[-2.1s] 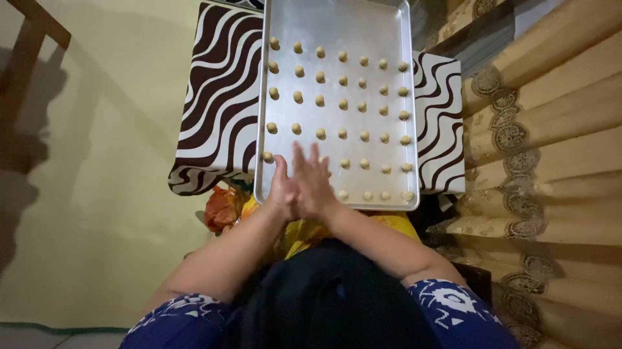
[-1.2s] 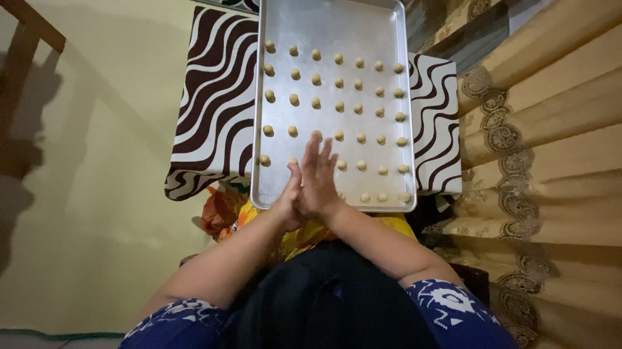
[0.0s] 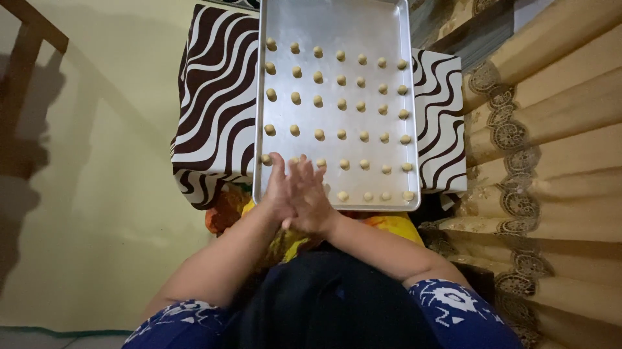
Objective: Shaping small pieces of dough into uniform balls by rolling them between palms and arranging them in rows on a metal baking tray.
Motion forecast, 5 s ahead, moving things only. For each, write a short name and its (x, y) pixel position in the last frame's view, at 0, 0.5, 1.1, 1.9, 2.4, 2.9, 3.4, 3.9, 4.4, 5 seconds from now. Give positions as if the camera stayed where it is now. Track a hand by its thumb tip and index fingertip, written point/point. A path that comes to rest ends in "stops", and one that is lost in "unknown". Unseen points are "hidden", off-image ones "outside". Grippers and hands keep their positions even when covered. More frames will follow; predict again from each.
left hand: (271, 151)/(310, 153) (266, 158)/(310, 156) (256, 146)/(306, 143) (265, 144)/(304, 145) (258, 146)/(302, 145) (272, 148)/(307, 154) (281, 147)/(309, 154) (288, 153)/(312, 156) (265, 146)/(309, 148) (267, 152)/(314, 160)
right hand: (279, 231)/(285, 176) (302, 189)/(312, 140) (322, 203)/(327, 195) (331, 184)/(331, 177) (336, 172)/(335, 164) (303, 181)/(295, 177) (307, 186)/(304, 171) (301, 187)/(295, 185) (323, 183)/(323, 180) (282, 199)/(278, 162)

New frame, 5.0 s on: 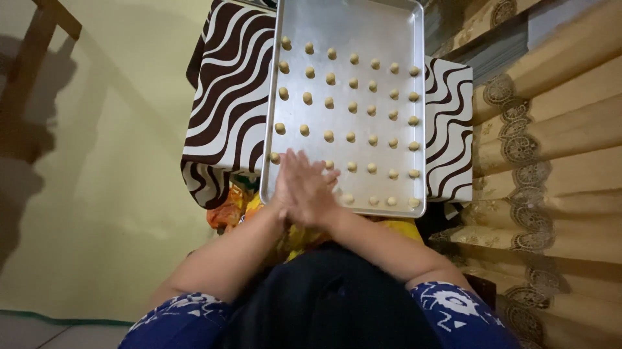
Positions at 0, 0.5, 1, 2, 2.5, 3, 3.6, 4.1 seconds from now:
left hand: (277, 150)/(323, 160) (282, 195)/(307, 153) (286, 146)/(329, 161) (283, 146)/(333, 163) (290, 148)/(330, 153) (295, 146)/(336, 162) (300, 161)/(329, 151) (296, 142)/(336, 155)
right hand: (288, 198)/(286, 160) (286, 222)/(303, 162) (282, 227)/(302, 164) (294, 211)/(321, 152) (296, 201)/(324, 145) (301, 190)/(330, 142) (296, 196)/(322, 151) (289, 202)/(312, 153)

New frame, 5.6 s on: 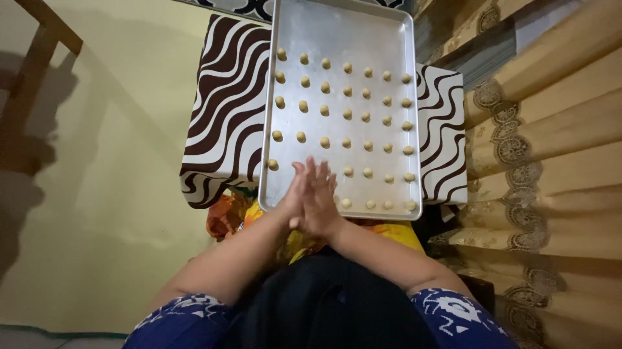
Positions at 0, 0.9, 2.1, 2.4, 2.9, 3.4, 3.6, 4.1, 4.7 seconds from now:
small dough ball: hidden hidden hidden hidden (321, 197) (316, 184) (314, 180) hidden hidden
left hand: (293, 160)/(333, 171) (291, 160)/(329, 161) (294, 200)/(306, 156) (294, 162)/(331, 171) (279, 159)/(328, 165) (263, 145)/(299, 150) (246, 130)/(258, 130) (241, 134)/(251, 134) (245, 134)/(253, 135)
right hand: (287, 225)/(307, 168) (290, 205)/(308, 163) (291, 217)/(309, 164) (310, 196)/(336, 146) (320, 203)/(339, 150) (313, 186)/(309, 172) (309, 184)/(312, 169) (280, 200)/(275, 188) (268, 201)/(272, 204)

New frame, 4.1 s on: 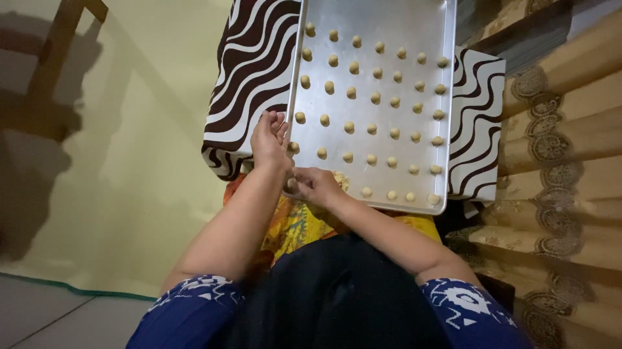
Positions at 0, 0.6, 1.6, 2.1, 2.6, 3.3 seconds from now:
small dough ball: hidden hidden hidden hidden (349, 173) (325, 172)
left hand: (263, 112)/(274, 113) (267, 113)/(276, 114) (277, 117)/(285, 118) (306, 132)/(313, 137) (315, 138)/(323, 143) (310, 133)/(353, 152)
right hand: (298, 183)/(294, 171) (287, 183)/(290, 186) (330, 181)/(333, 168) (333, 187)/(332, 181) (352, 177)/(346, 163) (330, 173)/(331, 160)

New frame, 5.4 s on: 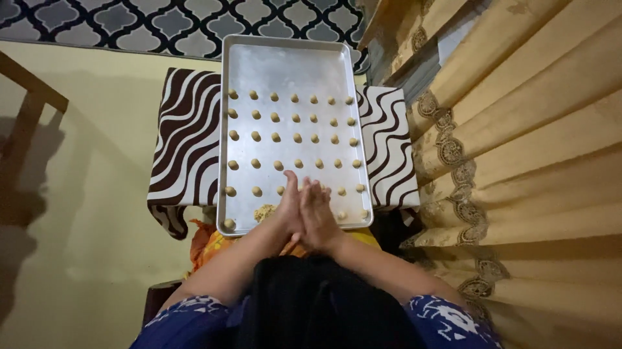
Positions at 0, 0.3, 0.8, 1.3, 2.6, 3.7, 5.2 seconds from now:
left hand: (285, 174)/(327, 181) (308, 222)/(301, 178) (274, 221)/(298, 190) (277, 176)/(313, 180) (285, 188)/(313, 190) (238, 203)/(263, 177) (230, 216)/(251, 188)
right hand: (288, 239)/(306, 181) (292, 208)/(319, 166) (285, 227)/(300, 183) (278, 246)/(294, 187) (276, 244)/(287, 188) (248, 215)/(270, 170) (241, 240)/(250, 191)

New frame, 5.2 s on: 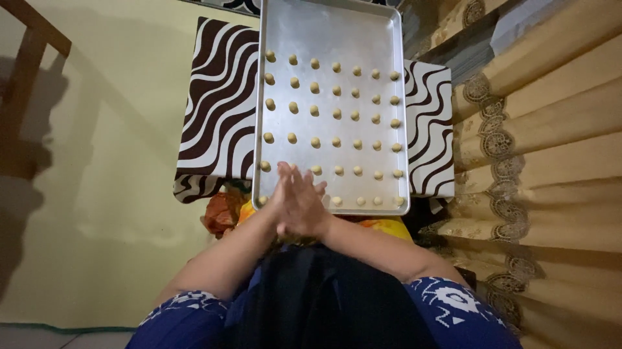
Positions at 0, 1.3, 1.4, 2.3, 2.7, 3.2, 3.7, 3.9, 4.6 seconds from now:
small dough ball: hidden hidden hidden hidden hidden (302, 186) (318, 174) (298, 193) (285, 201)
left hand: (276, 196)/(296, 167) (268, 157)/(297, 153) (261, 155)/(302, 156) (273, 197)/(287, 167) (267, 174)/(310, 160) (263, 156)/(308, 164) (255, 132)/(269, 133) (254, 137)/(262, 138) (263, 143)/(271, 145)
right hand: (280, 220)/(293, 170) (280, 213)/(280, 162) (274, 228)/(279, 171) (279, 206)/(288, 168) (280, 209)/(295, 159) (305, 192)/(307, 171) (315, 181)/(314, 168) (298, 197)/(299, 185) (299, 206)/(286, 185)

